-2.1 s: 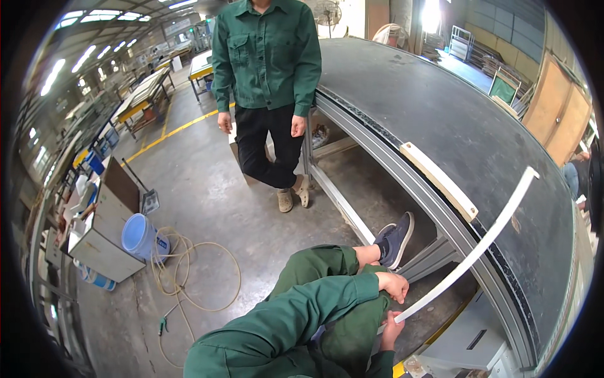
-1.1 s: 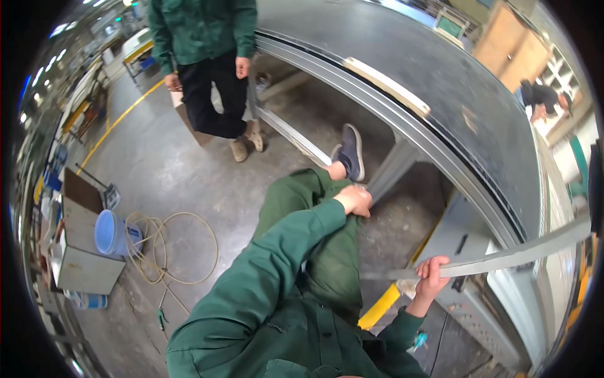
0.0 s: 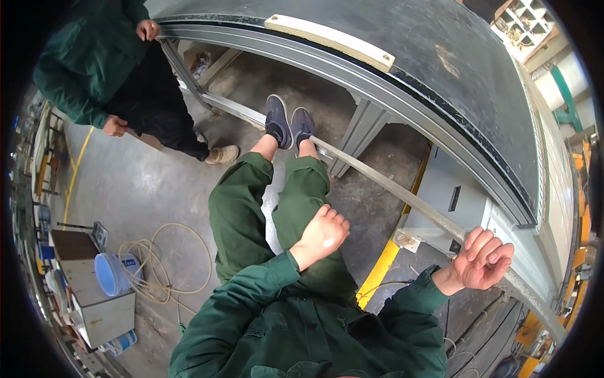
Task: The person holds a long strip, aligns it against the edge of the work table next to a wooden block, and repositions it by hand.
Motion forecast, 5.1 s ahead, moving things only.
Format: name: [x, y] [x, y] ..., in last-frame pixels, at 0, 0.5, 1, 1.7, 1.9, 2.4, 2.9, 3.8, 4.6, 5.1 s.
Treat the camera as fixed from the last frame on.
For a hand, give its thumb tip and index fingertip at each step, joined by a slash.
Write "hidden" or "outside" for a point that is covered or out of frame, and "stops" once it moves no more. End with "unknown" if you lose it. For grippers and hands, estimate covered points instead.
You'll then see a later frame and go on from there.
long thin white strip: [444, 223] [434, 192] [431, 198] [441, 217] [444, 188] [417, 168] [422, 179] [424, 176] [430, 180] [429, 185]
left hand: [346, 232]/[340, 228] [351, 235]/[347, 230] [349, 234]/[347, 230] [316, 154]/[314, 153] [314, 149]/[312, 150] [307, 136]/[311, 136] [296, 141]/[301, 140] [319, 149]/[308, 140] [312, 149]/[315, 140] [315, 154]/[310, 140]
right hand: [513, 265]/[494, 263] [523, 248]/[506, 236] [531, 253]/[513, 249] [510, 249]/[497, 241] [505, 201]/[490, 198] [472, 191]/[462, 189] [490, 196]/[482, 200] [485, 206]/[476, 193] [488, 214]/[476, 203] [489, 225]/[480, 211]

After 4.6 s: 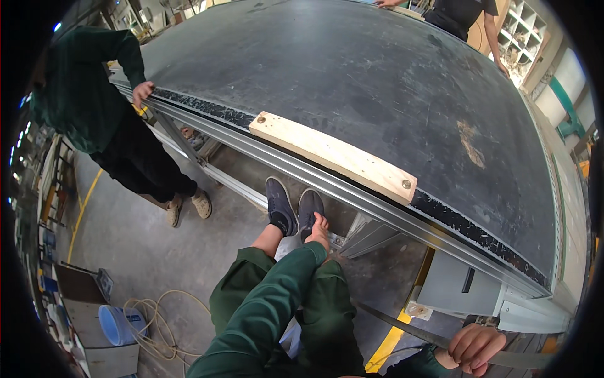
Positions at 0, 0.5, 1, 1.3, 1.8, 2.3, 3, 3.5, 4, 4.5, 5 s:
long thin white strip: [436, 341] [434, 342] [439, 343] [437, 345] [439, 347] [438, 346] [441, 344] [442, 349] [442, 349] [432, 367] outside
left hand: [318, 238]/[321, 226] [322, 241]/[316, 225] [312, 233]/[318, 225] [322, 243]/[317, 223] [320, 234]/[319, 223] [317, 233]/[319, 224] [318, 232]/[317, 226] [319, 233]/[317, 230] [321, 235]/[321, 234] [321, 240]/[319, 235] [347, 269]/[345, 270]
right hand: [482, 377]/[475, 366] outside/[477, 371] outside/[481, 374] outside outside outside outside outside outside outside outside

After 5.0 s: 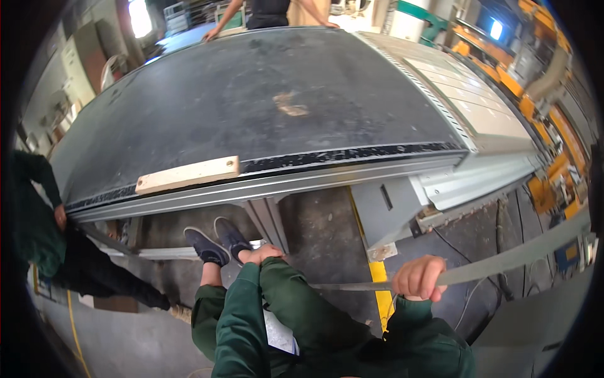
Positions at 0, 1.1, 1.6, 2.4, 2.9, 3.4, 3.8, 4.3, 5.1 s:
long thin white strip: [458, 275] [541, 317] [545, 284] [536, 302] [541, 295] [518, 259] [517, 248] [520, 250] [521, 258]
left hand: [276, 257]/[278, 260] [269, 257]/[272, 257] [276, 255]/[277, 254] [264, 250]/[265, 256] [265, 248]/[266, 253] [277, 249]/[276, 255] [300, 250]/[291, 256] [295, 254]/[292, 255] outside

